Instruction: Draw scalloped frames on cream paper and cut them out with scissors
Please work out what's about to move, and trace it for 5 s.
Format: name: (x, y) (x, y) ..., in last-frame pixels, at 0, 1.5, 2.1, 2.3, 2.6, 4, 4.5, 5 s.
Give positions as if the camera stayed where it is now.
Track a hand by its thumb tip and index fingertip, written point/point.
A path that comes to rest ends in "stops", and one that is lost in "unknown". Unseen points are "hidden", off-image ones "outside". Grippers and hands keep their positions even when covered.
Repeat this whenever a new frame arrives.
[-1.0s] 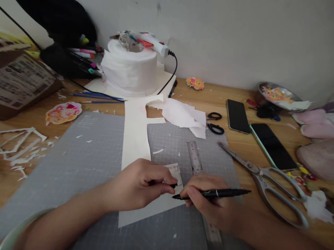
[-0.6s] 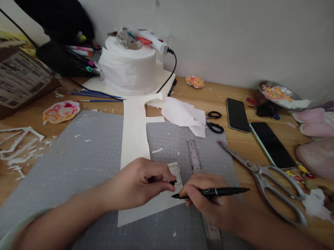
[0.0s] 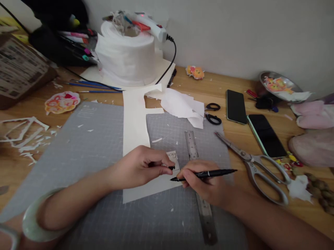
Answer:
black dual-tip marker pen: (204, 174) (192, 217) (196, 213) (197, 210) (198, 205) (203, 210) (200, 214) (196, 218)
black pen cap: (170, 167) (171, 171) (171, 172) (171, 171) (172, 172) (174, 171) stops
right hand: (183, 171)/(176, 182) (171, 194)/(172, 189) (177, 189)/(175, 190) (178, 187)/(175, 188) (179, 185)/(176, 185) (180, 194)/(177, 196) (179, 194)/(176, 193) (177, 192)/(175, 190)

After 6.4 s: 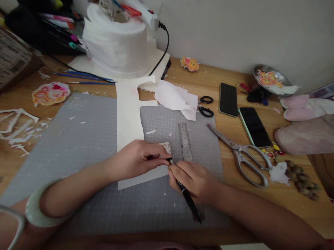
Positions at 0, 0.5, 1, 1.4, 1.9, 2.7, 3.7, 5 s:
black dual-tip marker pen: (186, 193) (184, 193) (196, 195) (194, 189) (196, 185) (190, 192) (197, 161) (200, 141)
black pen cap: (168, 159) (167, 159) (167, 155) (169, 156) (171, 158) (171, 158) (170, 159) (169, 150)
left hand: (166, 162)/(168, 163) (167, 162)/(168, 163) (169, 158)/(168, 157) (170, 159)/(170, 160) (171, 161)/(171, 160) (171, 161)/(171, 161) (172, 161)/(168, 165) (170, 150)/(167, 152)
right hand: (171, 174)/(170, 175) (171, 174)/(170, 174) (177, 178)/(174, 182) (175, 174)/(173, 179) (177, 171)/(173, 175) (172, 173)/(171, 173) (181, 153)/(182, 168) (186, 135)/(184, 146)

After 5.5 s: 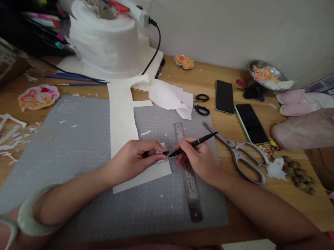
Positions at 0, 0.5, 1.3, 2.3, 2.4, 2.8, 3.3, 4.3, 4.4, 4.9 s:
black dual-tip marker pen: (193, 144) (192, 145) (189, 176) (191, 151) (191, 151) (192, 150) (185, 136) (190, 137) stops
black pen cap: (165, 153) (165, 155) (166, 155) (165, 155) (165, 155) (166, 155) (166, 155) (162, 147) (163, 149) (163, 150)
left hand: (166, 154)/(165, 154) (166, 156)/(165, 158) (164, 156)/(165, 157) (167, 156)/(166, 158) (167, 157)/(166, 158) (166, 157)/(166, 158) (167, 157)/(166, 159) (162, 149)/(161, 148) (163, 152)/(164, 150) (164, 152)/(165, 151)
right hand: (178, 141)/(176, 150) (177, 143)/(175, 153) (171, 164)/(170, 170) (176, 146)/(175, 158) (176, 146)/(175, 158) (177, 144)/(175, 157) (171, 136)/(170, 146) (176, 137)/(176, 146) stops

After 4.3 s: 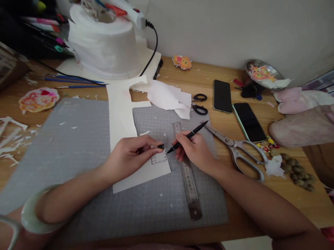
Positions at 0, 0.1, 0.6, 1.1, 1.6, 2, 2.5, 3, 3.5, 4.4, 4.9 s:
black dual-tip marker pen: (188, 137) (188, 137) (187, 137) (187, 137) (185, 137) (186, 138) (189, 150) (187, 157) (188, 142) (175, 124) (179, 125)
left hand: (160, 149)/(159, 148) (161, 151)/(162, 150) (162, 151)/(164, 151) (164, 153)/(164, 153) (164, 153)/(165, 153) (164, 152)/(164, 154) (164, 152)/(164, 153) (163, 153)/(164, 154) (164, 153)/(164, 155) (164, 152)/(164, 153) (161, 148)/(161, 147)
right hand: (174, 137)/(174, 145) (174, 137)/(173, 146) (174, 136)/(174, 146) (174, 134)/(173, 143) (172, 135)/(172, 145) (173, 136)/(174, 147) (173, 147)/(180, 161) (170, 152)/(176, 163) (174, 138)/(173, 149) (167, 130)/(167, 138) (170, 127)/(169, 134)

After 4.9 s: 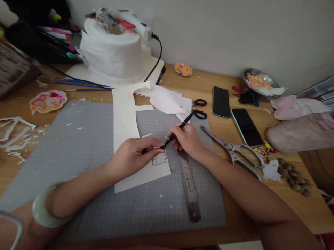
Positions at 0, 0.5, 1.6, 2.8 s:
black pen cap: (162, 147) (163, 148) (154, 143) (153, 137)
left hand: (163, 149)/(163, 149) (164, 151)/(165, 150) (154, 136)/(148, 137) (157, 140)/(149, 139)
right hand: (171, 130)/(170, 137) (169, 131)/(168, 138) (169, 129)/(168, 137) (173, 119)/(170, 127)

